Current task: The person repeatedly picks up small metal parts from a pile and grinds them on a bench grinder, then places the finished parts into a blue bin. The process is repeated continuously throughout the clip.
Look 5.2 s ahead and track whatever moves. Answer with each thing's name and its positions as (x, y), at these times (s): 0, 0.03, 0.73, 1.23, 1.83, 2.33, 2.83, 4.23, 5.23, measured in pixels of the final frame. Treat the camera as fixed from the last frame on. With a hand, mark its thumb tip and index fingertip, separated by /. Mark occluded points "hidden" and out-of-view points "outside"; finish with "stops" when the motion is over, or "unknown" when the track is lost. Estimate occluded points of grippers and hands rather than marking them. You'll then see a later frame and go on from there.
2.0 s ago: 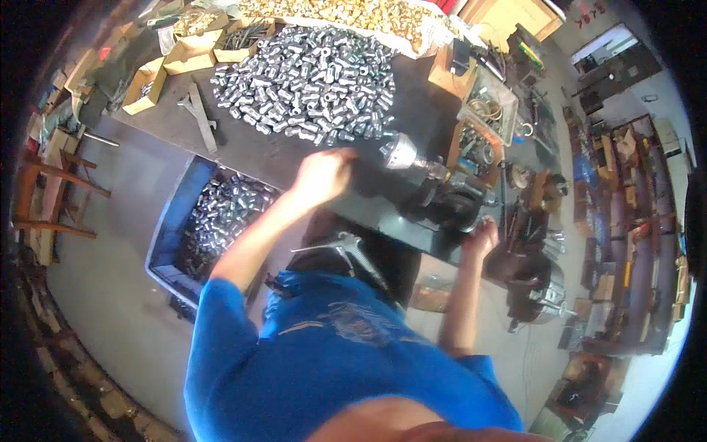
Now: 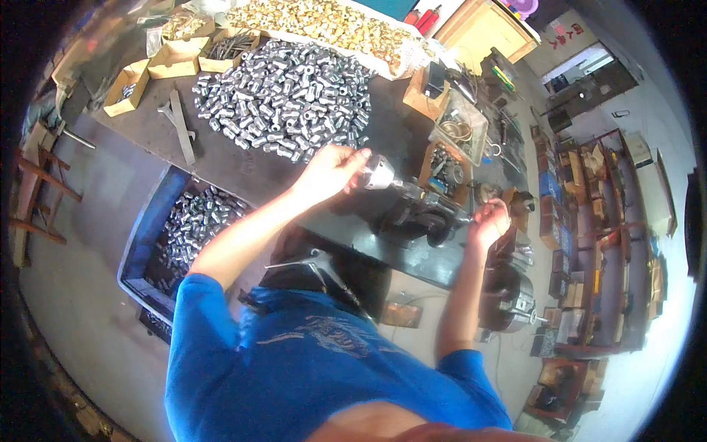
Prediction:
silver threaded metal fitting: (363, 169) (364, 169) (362, 171) hidden hidden hidden (358, 170) (311, 241) (307, 233)
metal air blow gun: (317, 262) (317, 262) (317, 262) (317, 262) (317, 262) (317, 262) (317, 262) (396, 298) (403, 296)
black hand crank: (473, 219) (473, 220) (469, 240) (462, 225) (443, 251) (444, 244) (456, 252) (454, 230) (454, 230)
left hand: (368, 154)/(361, 174) (368, 153)/(360, 176) (363, 156)/(347, 177) (371, 161)/(360, 176) (369, 158)/(358, 177) (365, 161)/(360, 182) (361, 154)/(354, 177) (308, 255)/(312, 230) (285, 218)/(315, 226)
right hand: (497, 203)/(492, 202) (497, 202)/(491, 201) (501, 227)/(495, 228) (466, 207)/(462, 209) (460, 241)/(455, 242) (458, 228)/(453, 229) (483, 251)/(477, 253) (392, 316)/(391, 315) (394, 317)/(392, 314)

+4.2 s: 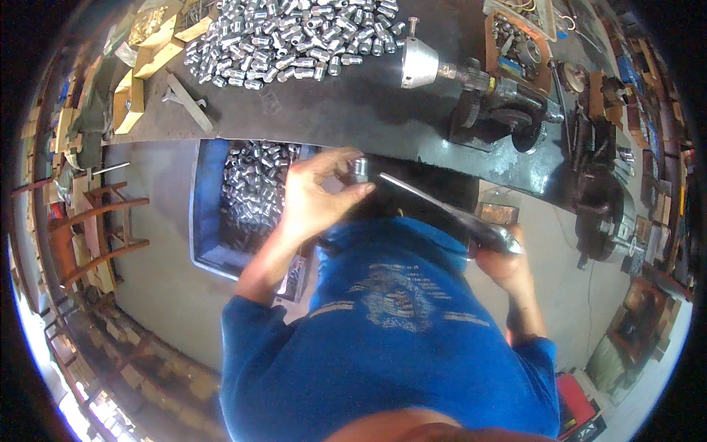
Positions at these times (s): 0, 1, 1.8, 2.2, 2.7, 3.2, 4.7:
silver threaded metal fitting: (360, 169) (348, 164) (331, 128) (294, 124) (269, 117) (272, 115) hidden
metal air blow gun: (477, 229) (483, 232) (497, 217) (452, 203) (392, 189) (395, 184) (389, 186)
black hand crank: (544, 130) (544, 130) hidden hidden hidden hidden (530, 162)
left hand: (361, 187)/(357, 156) (312, 157)/(358, 152) (344, 137)/(318, 111) (312, 129)/(278, 107) (309, 130)/(249, 105) (290, 130)/(264, 104) (389, 56)/(395, 55)
right hand: (476, 245)/(475, 244) (477, 248)/(475, 244) (492, 225)/(477, 224) (453, 218)/(444, 207) (416, 206)/(411, 192) (440, 204)/(432, 185) (553, 158)/(544, 154)

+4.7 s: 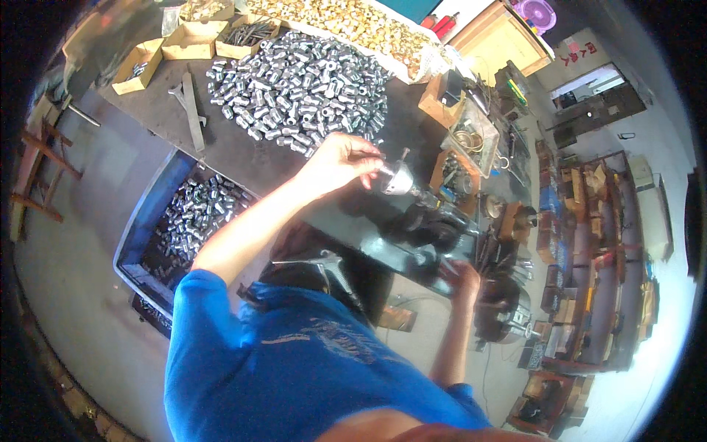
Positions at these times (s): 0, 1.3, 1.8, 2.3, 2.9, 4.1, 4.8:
black hand crank: (446, 263) (450, 261) (451, 262) (454, 263) (455, 263) (455, 264) (470, 230)
left hand: (379, 165)/(382, 165) (387, 163)/(380, 171) (381, 157)/(365, 177) (382, 162)/(371, 179) (384, 164)/(379, 179) (384, 168)/(383, 176) (385, 163)/(372, 176)
right hand: (462, 265)/(454, 262) (471, 254)/(466, 254) (471, 254)/(466, 255) (476, 255)/(468, 258) (472, 260)/(468, 261) (475, 258)/(469, 259) (484, 213)/(477, 212)

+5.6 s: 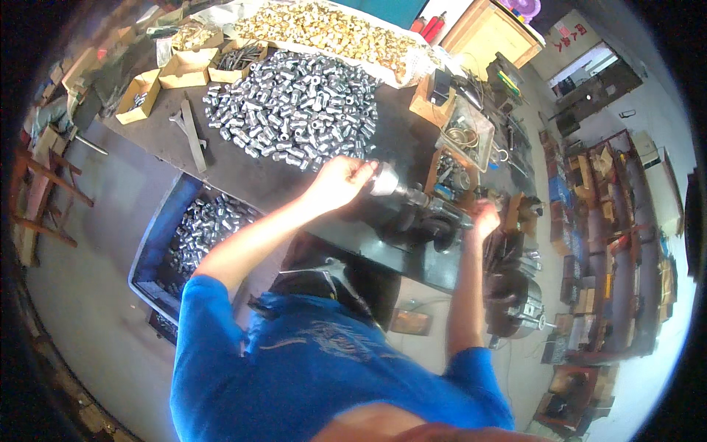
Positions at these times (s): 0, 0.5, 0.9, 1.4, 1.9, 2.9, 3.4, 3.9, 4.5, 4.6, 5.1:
silver threaded metal fitting: hidden (366, 180) (338, 183) (345, 199) (341, 198) hidden hidden hidden hidden hidden hidden
silver threaded metal fitting: hidden hidden hidden hidden hidden (372, 161) (358, 168) (373, 175) (375, 178) (375, 178) hidden
black hand crank: (470, 224) (452, 265) (476, 225) (451, 255) (449, 255) (450, 250) (451, 254) (453, 256) (453, 256) (453, 257) (477, 229)
left hand: (374, 165)/(363, 184) (369, 168)/(363, 185) (327, 193)/(335, 179) (347, 219)/(344, 180) (346, 215)/(339, 184) (368, 156)/(361, 148) (355, 173)/(360, 166) (372, 173)/(378, 174) (376, 166)/(375, 178) (374, 173)/(378, 175) (373, 168)/(369, 176)
right hand: (485, 202)/(478, 203) (477, 254)/(469, 258) (499, 212)/(494, 208) (468, 249)/(464, 248) (467, 247)/(463, 244) (470, 244)/(463, 243) (469, 246)/(463, 245) (472, 247)/(466, 249) (472, 247)/(465, 247) (474, 250)/(466, 251) (505, 209)/(498, 208)

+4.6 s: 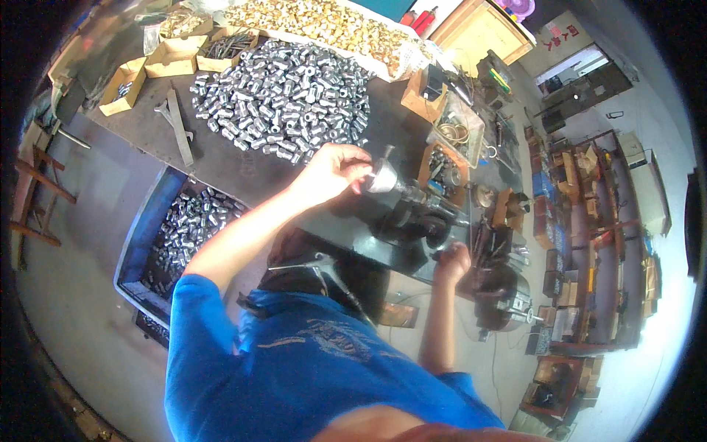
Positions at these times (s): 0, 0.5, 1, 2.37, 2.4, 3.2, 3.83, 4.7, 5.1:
silver threaded metal fitting: (369, 172) hidden hidden (342, 168) (345, 169) (354, 182) (183, 214) hidden hidden
black hand crank: (442, 251) (467, 223) (447, 238) (442, 255) (440, 253) (443, 242) stops
left hand: (369, 168)/(372, 170) (368, 163)/(362, 170) (372, 164)/(364, 175) (331, 179)/(348, 148) (332, 179)/(351, 149) (369, 195)/(360, 164) (199, 220)/(191, 208) (338, 193)/(337, 187) (345, 170)/(346, 163)
right hand: (463, 243)/(456, 245) (495, 204)/(488, 203) (457, 225)/(451, 225) (468, 251)/(462, 251) (461, 250)/(455, 250) (456, 237)/(452, 234) stops

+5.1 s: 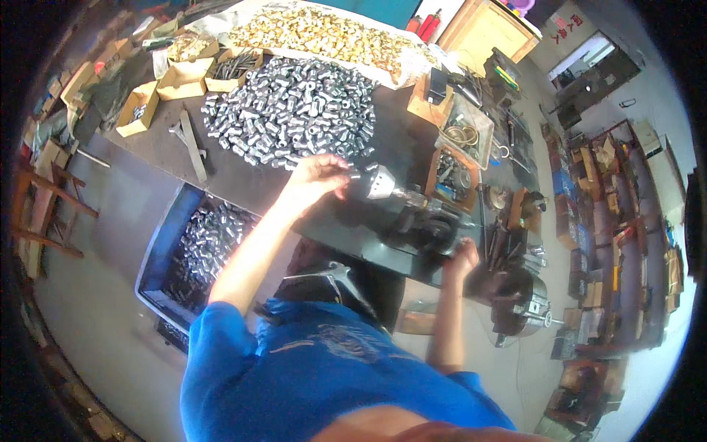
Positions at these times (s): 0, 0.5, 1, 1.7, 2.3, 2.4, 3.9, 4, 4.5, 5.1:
silver threaded metal fitting: (352, 175) (368, 176) (366, 179) (370, 177) hidden hidden (372, 247) (368, 250) (378, 255) (375, 253)
black hand crank: (453, 250) (455, 258) (460, 258) (469, 228) (453, 251) (458, 242) (474, 231) stops
left hand: (347, 179)/(349, 172) (369, 180)/(376, 173) (364, 172)/(355, 187) (369, 183)/(374, 177) (369, 169)/(364, 185) (371, 165)/(365, 184) (362, 249)/(378, 239) (360, 256)/(373, 239) (369, 252)/(377, 245) (365, 257)/(373, 243)
right hand: (468, 240)/(464, 240) (474, 252)/(470, 252) (481, 253)/(477, 254) (482, 205)/(475, 205) (470, 242)/(464, 243) (470, 229)/(463, 230) (374, 306)/(375, 268) (372, 299)/(368, 266) stops

